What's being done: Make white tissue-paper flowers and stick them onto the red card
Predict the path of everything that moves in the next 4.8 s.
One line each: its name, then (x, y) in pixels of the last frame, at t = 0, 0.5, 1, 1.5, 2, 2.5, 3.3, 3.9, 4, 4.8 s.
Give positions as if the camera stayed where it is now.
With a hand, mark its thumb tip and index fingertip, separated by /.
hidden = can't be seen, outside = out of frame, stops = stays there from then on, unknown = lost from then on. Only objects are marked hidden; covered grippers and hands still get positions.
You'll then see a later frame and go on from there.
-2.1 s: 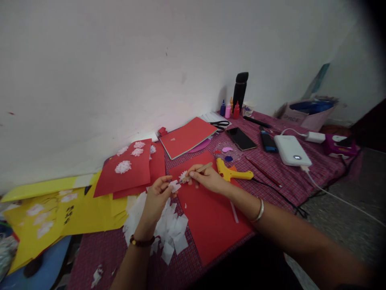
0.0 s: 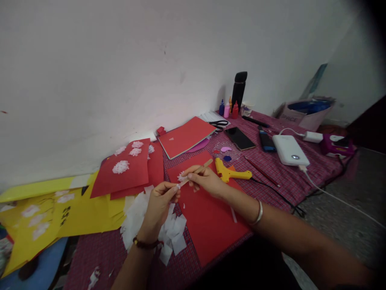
metal tweezers: (197, 172) (197, 172) (197, 173) (195, 173) (203, 161) (195, 169) (196, 171) stops
small white tissue-paper piece: (179, 186) (180, 187) (183, 188) (182, 187) (189, 173) (186, 182) stops
left hand: (177, 188)/(177, 189) (179, 188)/(178, 189) (182, 189)/(181, 192) (183, 189)/(182, 189) (188, 196)/(190, 195) (187, 196)/(189, 198) stops
right hand: (187, 175)/(182, 177) (185, 179)/(180, 180) (184, 182)/(183, 186) (185, 181)/(187, 189) (193, 166)/(191, 171) (188, 176)/(189, 184) (188, 177)/(186, 182) (187, 183)/(184, 185) (188, 179)/(185, 183) (188, 179)/(184, 183)

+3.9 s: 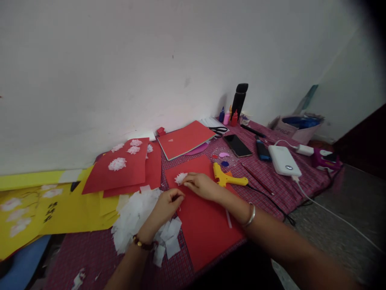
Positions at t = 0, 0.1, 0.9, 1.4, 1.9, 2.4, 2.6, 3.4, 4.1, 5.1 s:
metal tweezers: (194, 176) (193, 177) (194, 176) (193, 173) (194, 172) (194, 174) (193, 174) (200, 167) (197, 171) hidden
left hand: (184, 198)/(185, 202) (184, 198)/(185, 201) (183, 197)/(185, 201) (183, 198)/(185, 201) (183, 197)/(185, 201) (183, 198)/(185, 201) (183, 197)/(185, 201) (183, 198)/(185, 200) (170, 199)/(173, 201) (177, 192)/(175, 194)
right hand: (186, 185)/(181, 187) (187, 181)/(183, 185) (186, 181)/(182, 185) (187, 180)/(186, 186) (187, 178)/(186, 185) (186, 180)/(186, 187) (186, 181)/(185, 186) (191, 168)/(186, 173) (187, 176)/(187, 183) (182, 188)/(182, 190)

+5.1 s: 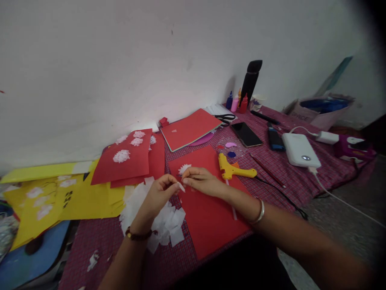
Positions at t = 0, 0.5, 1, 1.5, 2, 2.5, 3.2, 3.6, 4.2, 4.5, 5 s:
small white tissue-paper piece: (181, 187) (181, 185) (182, 186) (179, 184) (174, 181) (176, 182) (175, 182) (176, 183) (175, 180) (173, 180) (171, 178)
left hand: (179, 184)/(178, 186) (182, 183)/(181, 186) (183, 182)/(181, 190) (181, 182)/(180, 184) (176, 179)/(176, 180) (176, 178)/(177, 180) (180, 181)/(179, 180) (180, 183)/(180, 181) (180, 181)/(180, 181) (178, 180)/(178, 181) (176, 179)/(176, 178)
right hand: (184, 180)/(185, 182) (183, 187)/(186, 184) (185, 184)/(187, 182) (188, 171)/(185, 173) (190, 167)/(184, 178) (191, 167)/(184, 176) (189, 169)/(184, 178) (188, 170)/(183, 179) (188, 170)/(184, 179) (188, 170)/(184, 179) (191, 166)/(186, 176)

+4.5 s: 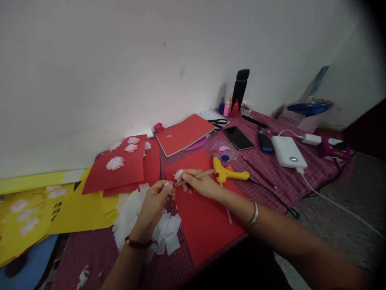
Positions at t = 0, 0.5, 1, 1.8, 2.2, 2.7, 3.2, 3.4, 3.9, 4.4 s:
small white tissue-paper piece: (168, 186) (166, 184) (170, 187) (173, 187) (173, 186) (175, 186) stops
left hand: (173, 186)/(173, 186) (171, 184)/(170, 184) (167, 181)/(170, 179) (173, 187)/(172, 179) (172, 185)/(170, 179) (173, 186)/(173, 184) (170, 184)/(172, 185) (172, 185)/(173, 185) (174, 188)/(174, 186) (174, 188)/(173, 186)

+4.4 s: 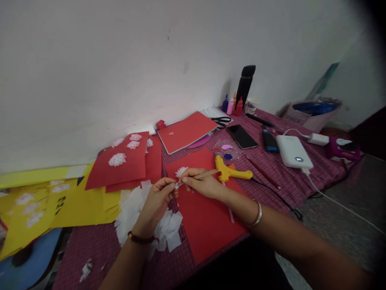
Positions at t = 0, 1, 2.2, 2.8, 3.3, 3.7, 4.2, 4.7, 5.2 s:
metal tweezers: (198, 176) (198, 178) (196, 182) (196, 183) (195, 183) (195, 184) (196, 181) (197, 180) (196, 178)
right hand: (183, 179)/(182, 184) (182, 181)/(182, 185) (182, 185)/(181, 190) (182, 186)/(181, 192) (182, 186)/(181, 192) (181, 186)/(180, 192) (182, 185)/(181, 191) (181, 185)/(181, 190) (180, 184)/(178, 190)

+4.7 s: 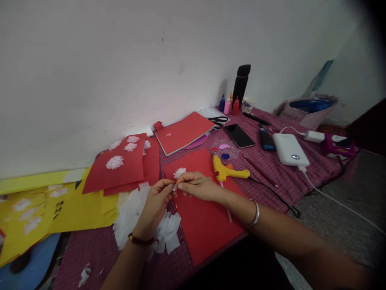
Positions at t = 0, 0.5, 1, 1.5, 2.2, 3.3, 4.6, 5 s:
left hand: (174, 185)/(174, 185) (174, 185)/(174, 184) (175, 184)/(176, 185) (177, 185)/(179, 186) (176, 185)/(177, 183) (175, 184)/(178, 185) (179, 187)/(181, 188) (180, 188)/(181, 190)

